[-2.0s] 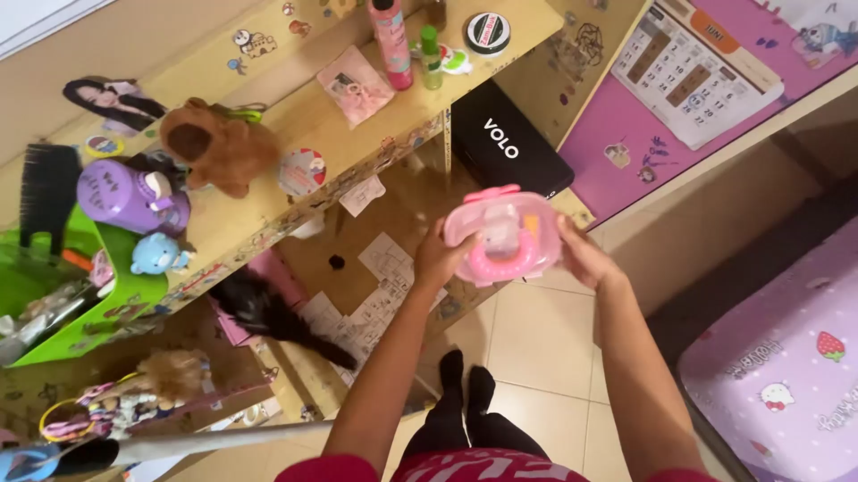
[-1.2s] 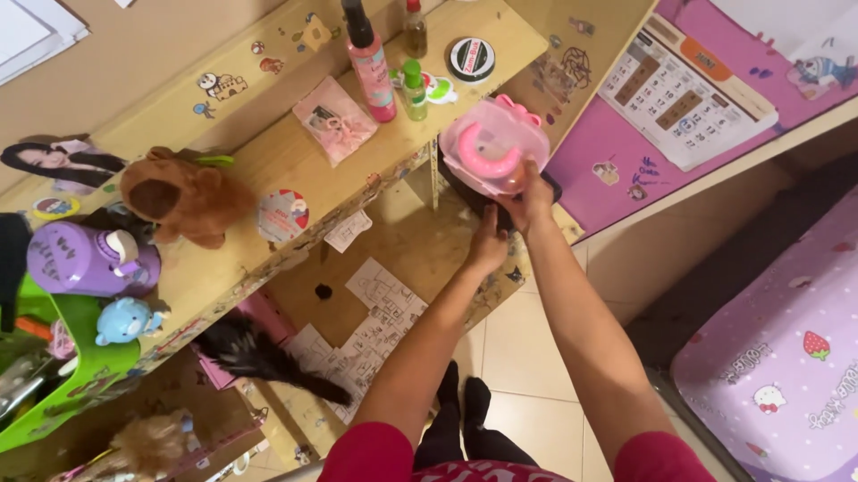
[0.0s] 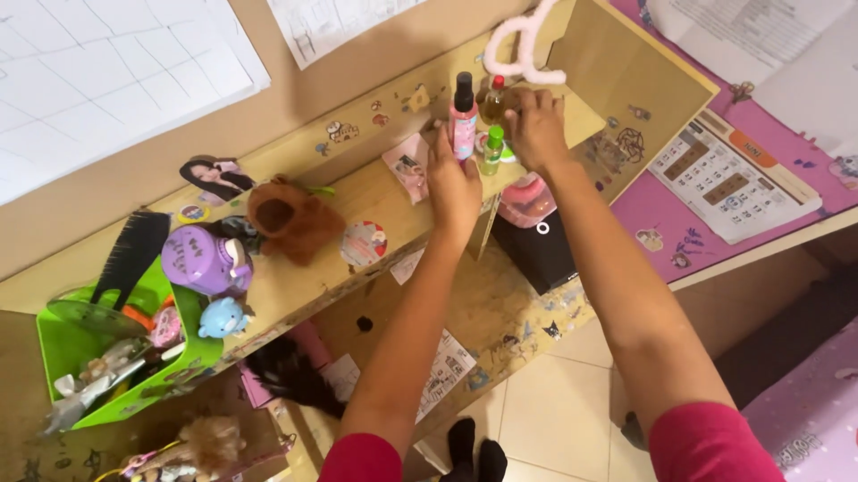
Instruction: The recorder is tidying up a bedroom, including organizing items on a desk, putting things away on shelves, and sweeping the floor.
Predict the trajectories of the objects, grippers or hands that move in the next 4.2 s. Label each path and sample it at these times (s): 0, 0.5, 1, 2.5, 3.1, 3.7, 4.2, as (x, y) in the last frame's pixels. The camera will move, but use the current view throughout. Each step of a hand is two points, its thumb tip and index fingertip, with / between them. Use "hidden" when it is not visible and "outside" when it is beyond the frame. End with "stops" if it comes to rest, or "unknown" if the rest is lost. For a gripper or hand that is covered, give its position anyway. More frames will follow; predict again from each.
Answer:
pink spray bottle: (464, 123) (485, 107) (507, 80) (517, 87) stops
small red-capped bottle: (495, 100) (521, 102) (547, 83) (552, 82) (552, 82) (552, 82) hidden
small white and green trinket: (507, 153) (507, 153) (507, 153) (557, 133) stops
flat pink packet: (409, 167) (409, 167) (409, 167) (416, 168) (480, 138) (483, 146) (483, 146)
left hand: (468, 160)/(439, 121) (484, 144)/(475, 114) (506, 121)/(500, 92) (490, 176)/(466, 135) (499, 179)/(499, 127) (481, 265)/(488, 228) (436, 361)/(431, 334)
right hand: (507, 114)/(514, 89) (505, 118)/(520, 98) (534, 96)/(567, 74) (555, 150)/(574, 123) (547, 228)/(559, 198) (531, 253)/(537, 248) (504, 310)/(505, 299)

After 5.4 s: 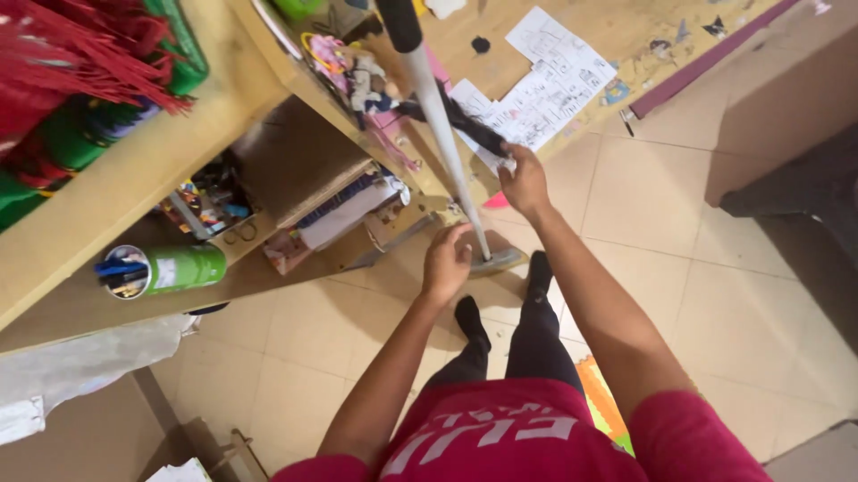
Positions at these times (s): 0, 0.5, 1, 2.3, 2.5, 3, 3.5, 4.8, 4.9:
black feather duster: (463, 123) (463, 123) (463, 123) (463, 123) (463, 123) (458, 93) (500, 18) outside outside
white plush toy: (445, 7) (445, 7) hidden outside outside stops
left hand: (467, 247)/(470, 224) (529, 212)/(524, 183) (538, 115)/(527, 87) (524, 142)/(530, 106) (487, 151)/(497, 148) (446, 171)/(459, 173) (500, 140)/(481, 115) (511, 135)/(497, 75) (511, 136)/(503, 75)
right hand: (501, 166)/(505, 144) (487, 100)/(488, 71) (446, 10)/outside outside outside (470, 116)/(478, 112) (530, 83)/(536, 53) (662, 54)/(680, 37) (616, 63)/(630, 35)

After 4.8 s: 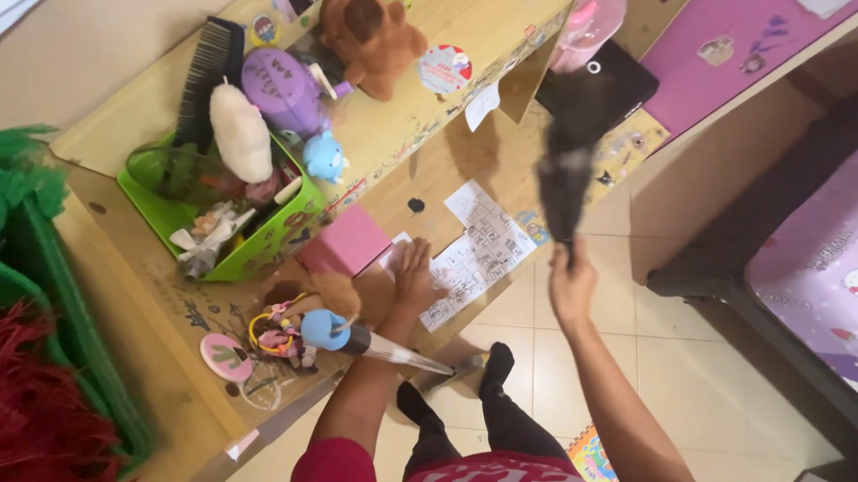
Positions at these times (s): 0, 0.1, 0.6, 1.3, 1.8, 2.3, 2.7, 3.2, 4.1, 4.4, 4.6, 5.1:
black feather duster: (567, 174) (511, 171) (626, 232) (452, 223) (486, 222) (493, 228) (437, 271) (553, 212) (503, 155) (636, 202) (617, 157) (540, 244)
paper sheet with drawings: (469, 257) (467, 254) (464, 257) (384, 201) (359, 233) (371, 218) (371, 207) (364, 212) stops
left hand: (447, 292)/(426, 241) (447, 293)/(431, 240) (449, 280)/(438, 261) (349, 230)/(340, 208) (346, 242)/(346, 231) (395, 262)/(367, 231) (365, 240)/(355, 222) (366, 249)/(352, 229) (382, 258)/(366, 234) (424, 273)/(422, 259) (426, 276)/(427, 268) (403, 309)/(418, 299)
right hand: (560, 246)/(571, 228) (526, 241)/(532, 216) (577, 277)/(587, 266) (483, 279)/(485, 261) (509, 290)/(512, 269) (519, 292)/(524, 271) (484, 329)/(482, 306) (551, 276)/(551, 258) (517, 216)/(517, 189) (614, 264)/(624, 243) (619, 214)/(626, 194) (544, 310)/(540, 287)

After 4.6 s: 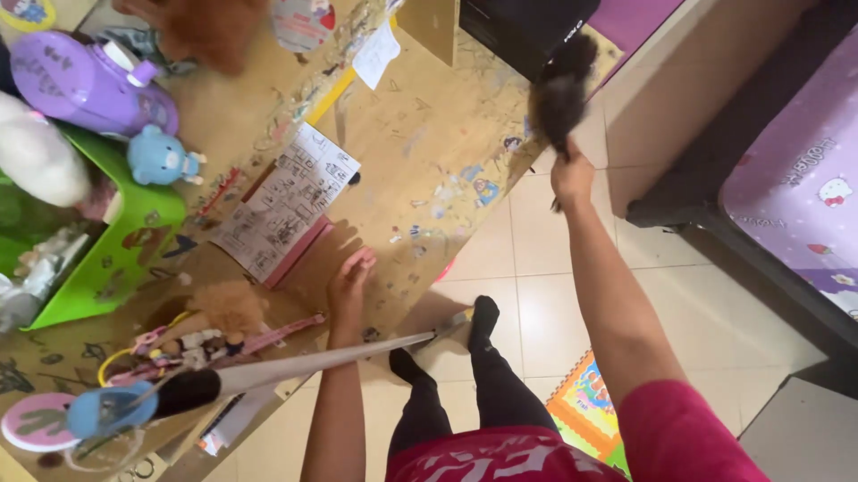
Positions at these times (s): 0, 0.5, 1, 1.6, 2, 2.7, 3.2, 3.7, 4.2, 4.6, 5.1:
black feather duster: (560, 94) (485, 204) (485, 297) (522, 337) (537, 418) (544, 284) (545, 234) (534, 185) (511, 189) (513, 180) (496, 170)
left hand: (363, 261)/(367, 250) (349, 296)/(366, 282) (352, 359)/(383, 342) (379, 408)/(374, 383) (377, 355)/(350, 332) (548, 329)/(539, 320) (561, 267)/(559, 272) (535, 219)/(527, 220) (500, 208)/(491, 202) (500, 200)/(493, 189) (481, 188)/(474, 189)
right hand: (571, 158)/(577, 135) (499, 274)/(493, 251) (491, 362)/(492, 340) (504, 377)/(510, 359) (552, 476)/(562, 452) (567, 337)/(570, 319) (569, 278)/(563, 263) (571, 192)/(566, 190) (522, 166)/(520, 154) (523, 173)/(536, 166) (519, 153)/(513, 162)

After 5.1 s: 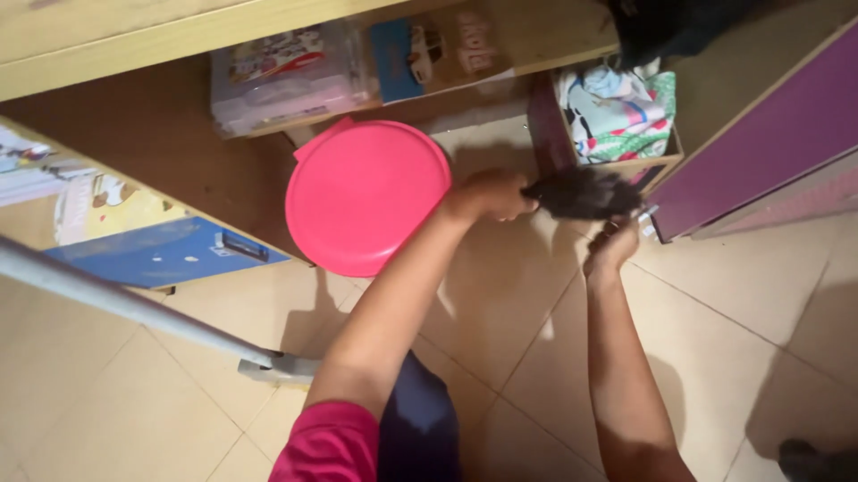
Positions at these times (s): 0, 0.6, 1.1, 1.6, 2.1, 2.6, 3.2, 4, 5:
black feather duster: (581, 195) (615, 170) (589, 156) (511, 169) (440, 296) (191, 347) (172, 377) hidden (142, 374)
white marker pen: (641, 216) (607, 189) (576, 185) (497, 241) (441, 324) (156, 406) (34, 361) outside hidden
blue and brown Skola notebook: (440, 54) (440, 54) (426, 96) (306, 183) (7, 463) outside outside outside outside
left hand: (534, 207)/(521, 205) (456, 95)/(454, 114) (432, 101)/(436, 98) (336, 196)/(338, 183) (163, 359)/(187, 336) outside outside (9, 144)/(43, 151) outside
right hand: (637, 211)/(617, 219) (572, 173)/(595, 157) (536, 184)/(562, 163) (476, 236)/(497, 199) (447, 319)/(435, 293) (160, 410)/(150, 382) outside/(16, 280) outside outside

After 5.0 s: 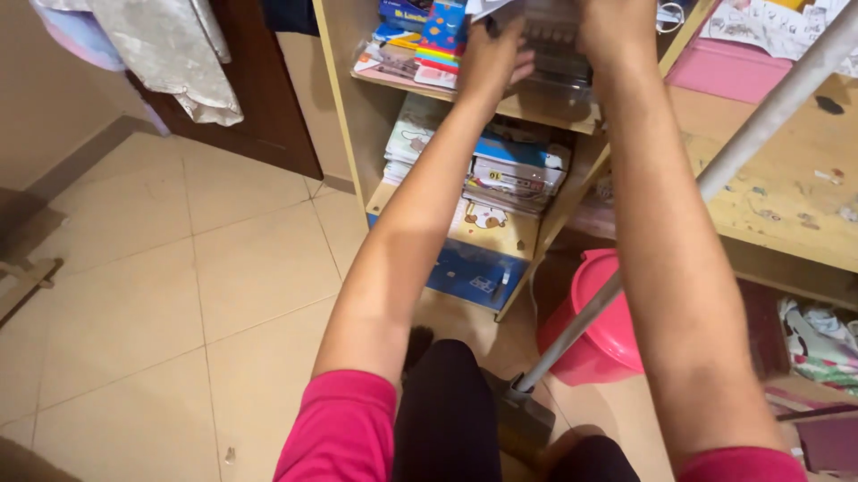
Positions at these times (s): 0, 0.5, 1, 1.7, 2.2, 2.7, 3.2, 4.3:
white marker pen: hidden hidden hidden hidden (536, 28) (582, 350) hidden hidden
clear case of brush markers: (552, 40) (547, 24) (522, 28) (494, 75) (429, 154) (451, 371) (713, 435) hidden
left hand: (518, 20)/(500, 14) outside outside (422, 61)/(428, 52) (344, 180)/(351, 146) (356, 341)/(390, 275) (654, 396)/(640, 336) (511, 279)/(518, 272)
right hand: outside outside outside/(559, 1) (541, 5)/(540, 23) (525, 52)/(540, 10) (547, 371)/(552, 310) (801, 461)/(759, 416) (643, 210)/(651, 196)

